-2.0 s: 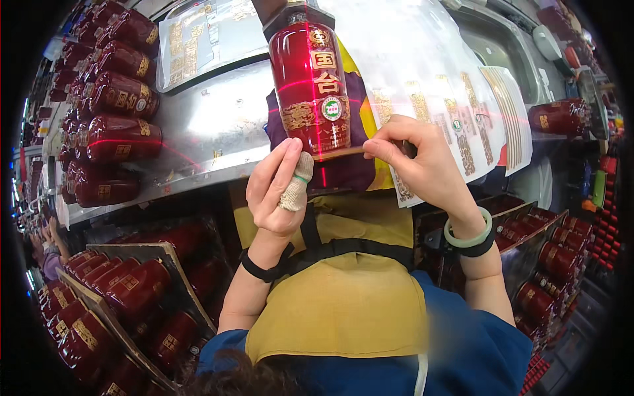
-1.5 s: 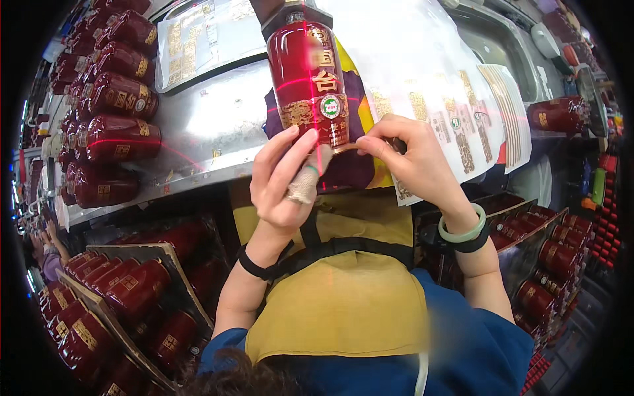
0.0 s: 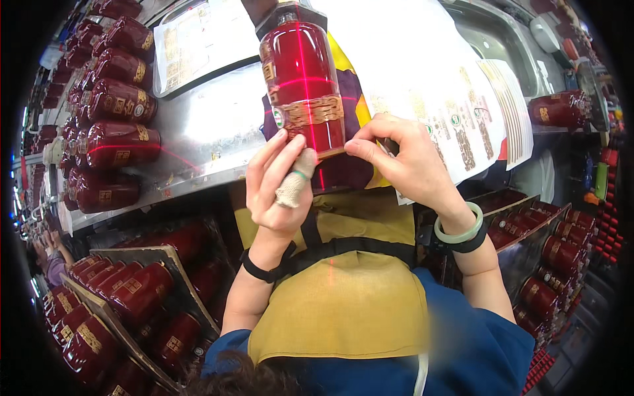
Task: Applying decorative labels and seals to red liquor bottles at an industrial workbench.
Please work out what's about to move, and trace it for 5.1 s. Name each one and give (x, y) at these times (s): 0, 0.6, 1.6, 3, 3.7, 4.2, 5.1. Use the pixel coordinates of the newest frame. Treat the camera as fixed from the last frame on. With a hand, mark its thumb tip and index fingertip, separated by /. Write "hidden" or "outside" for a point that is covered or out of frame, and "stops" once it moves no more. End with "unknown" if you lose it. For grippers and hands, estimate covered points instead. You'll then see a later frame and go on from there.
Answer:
small dark green squeegee: (390, 147) (392, 144) (386, 147) (379, 143) (371, 149) (372, 147) (348, 164)
left hand: (308, 151)/(303, 142) (319, 153)/(317, 144) (297, 155)/(288, 143) (299, 154)/(295, 144) (312, 158)/(302, 142) (312, 168)/(298, 135) (307, 150)/(299, 114)
right hand: (353, 146)/(358, 145) (355, 144)/(359, 143) (347, 146)/(355, 144) (337, 142)/(351, 141) (361, 127)/(357, 123) (379, 126)/(376, 119) (349, 140)/(350, 134)

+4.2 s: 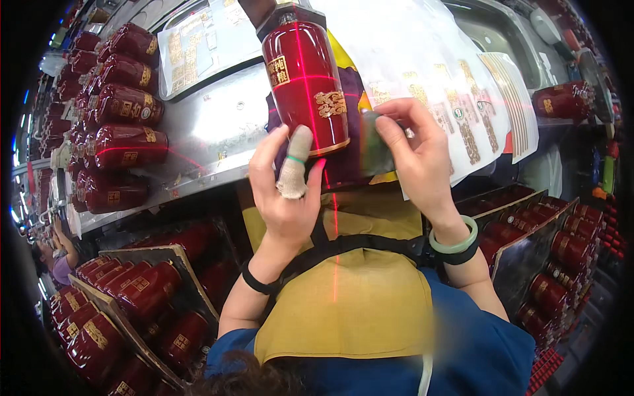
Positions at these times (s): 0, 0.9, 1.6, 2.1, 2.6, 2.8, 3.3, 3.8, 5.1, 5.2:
red liquor bottle: (305, 84) (303, 83) (304, 87) (310, 82) (375, 166) (452, 187) (562, 262) (570, 252) hidden hidden
thin gold decal strip: (330, 149) (322, 150) (321, 152) (325, 147) (372, 250) hidden hidden hidden hidden hidden
small dark green squeegee: (374, 143) (352, 160) (366, 145) (384, 128) (460, 98) (536, 187) hidden hidden hidden hidden
left hand: (317, 164)/(302, 133) (311, 147)/(302, 112) (300, 151)/(286, 119) (286, 127)/(249, 88) (378, 185)/(377, 117) (445, 225)/(458, 141) (438, 150)/(453, 97) (422, 136)/(430, 102) (358, 94)/(367, 42) (381, 99)/(397, 29)
right hand: (380, 121)/(377, 114) (351, 136)/(352, 130) (365, 128)/(367, 123) (388, 109)/(384, 99) (430, 110)/(439, 96) (521, 186)/(529, 174) (578, 266)/(574, 268) (612, 198)/(614, 202) unknown

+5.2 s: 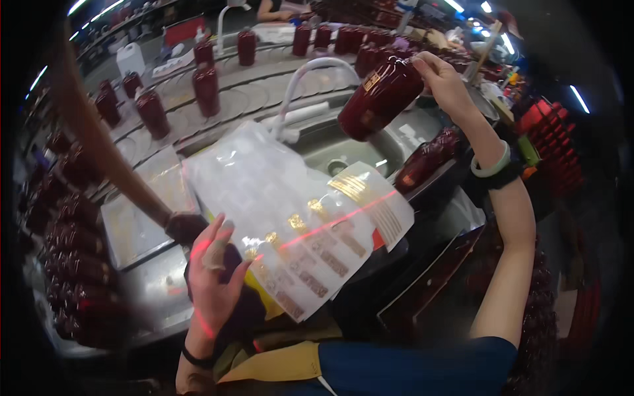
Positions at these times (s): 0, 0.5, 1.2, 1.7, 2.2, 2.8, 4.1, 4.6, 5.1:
red liquor bottle: (380, 98) (216, 285) (201, 263) stops
thin gold decal strip: hidden hidden hidden (372, 170) (373, 143) (240, 293) (228, 304) stops
small dark green squeegee: hidden hidden hidden hidden hidden (272, 287) (258, 293) stops
left hand: (242, 265)/(227, 225) (242, 317)/(203, 299) (221, 302)/(184, 275) (219, 304)/(184, 279) (225, 300)/(186, 273) (225, 304)/(186, 274) (214, 305)/(199, 284) (214, 305)/(201, 285) (222, 310)/(203, 301)
right hand: (412, 61)/(409, 66) (193, 228)/(198, 224) (298, 173)/(304, 173) (365, 167)/(374, 160) (373, 149)/(372, 152) (249, 294)/(253, 291) (234, 298)/(242, 296) stops

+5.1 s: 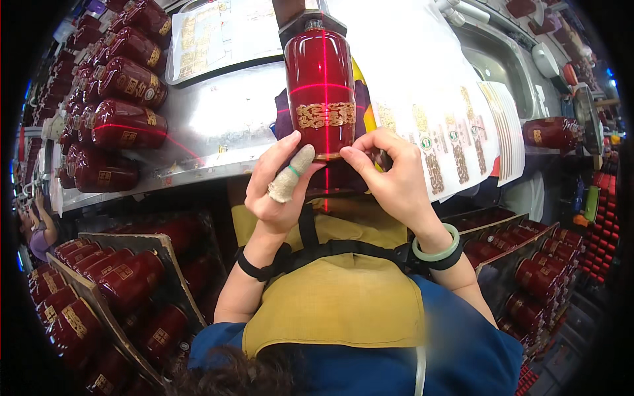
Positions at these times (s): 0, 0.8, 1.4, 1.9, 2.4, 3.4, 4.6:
thin gold decal strip: (328, 156) (329, 157) (327, 157) (342, 155) (343, 155) (332, 157) (334, 157)
small dark green squeegee: (381, 159) (383, 159) (381, 159) (397, 157) (396, 160) (392, 164) (399, 161)
left hand: (311, 163)/(299, 142) (310, 155)/(293, 115) (312, 161)/(302, 142) (313, 155)/(316, 147) (318, 158)/(298, 128) unknown
right hand: (345, 152)/(357, 156) (345, 151)/(356, 155) (344, 152)/(355, 155) (363, 154)/(370, 154) (359, 159)/(366, 158) (355, 158)/(359, 157) (361, 159)/(366, 156)

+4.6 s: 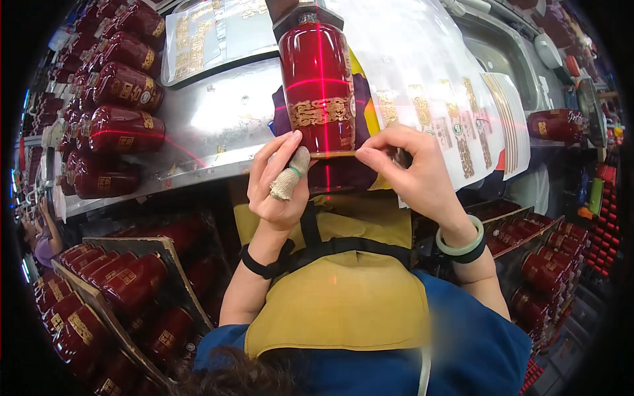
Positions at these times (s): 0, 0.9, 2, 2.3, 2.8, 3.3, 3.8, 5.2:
thin gold decal strip: (334, 154) (340, 151) (341, 151) (337, 153) (356, 148) (334, 152) (333, 153) (345, 151)
small dark green squeegee: (401, 157) (401, 151) (400, 149) (404, 151) (398, 152) (391, 154) (390, 137) (412, 150)
left hand: (308, 151)/(305, 144) (315, 150)/(312, 144) (318, 149)/(315, 145) (302, 153)/(300, 141) (319, 156)/(316, 144) (309, 156)/(300, 141) stops
right hand: (362, 155)/(367, 153) (362, 148)/(369, 147) (362, 146)/(372, 143) (365, 149)/(376, 141) (400, 145)/(413, 142) (355, 162)/(367, 153) (356, 143)/(359, 148) (374, 148)/(385, 153)

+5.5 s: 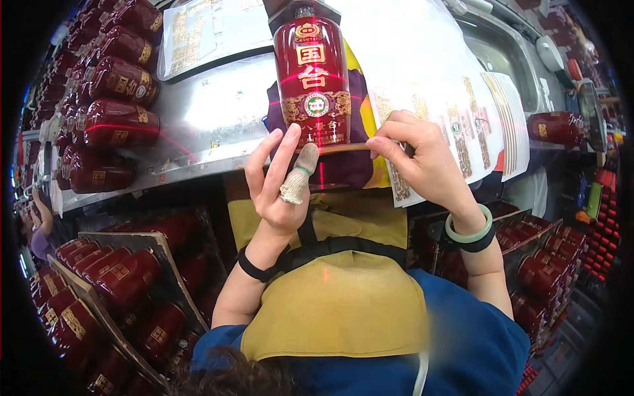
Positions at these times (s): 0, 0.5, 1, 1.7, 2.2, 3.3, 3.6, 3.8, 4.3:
thin gold decal strip: (342, 148) (335, 149) (339, 149) (340, 148) (336, 148) (338, 157) (340, 152) (341, 151) (329, 150)
small dark green squeegee: (407, 148) (400, 148) (400, 149) (397, 146) (397, 148) (424, 164) (421, 153) (416, 151) (397, 149)
left hand: (303, 152)/(300, 134) (303, 150)/(293, 134) (313, 146)/(304, 139) (320, 144)/(315, 133) (309, 148)/(299, 133) (299, 150)/(289, 133) (301, 152)/(290, 140) (303, 152)/(291, 135) (304, 148)/(294, 136)
right hand: (371, 146)/(379, 151) (363, 145)/(372, 146) (362, 146)/(370, 145) (359, 146)/(368, 143) (359, 148)/(366, 144) (375, 165)/(388, 162) (379, 153)/(388, 149) (376, 149)/(384, 148) (355, 151)/(367, 147)

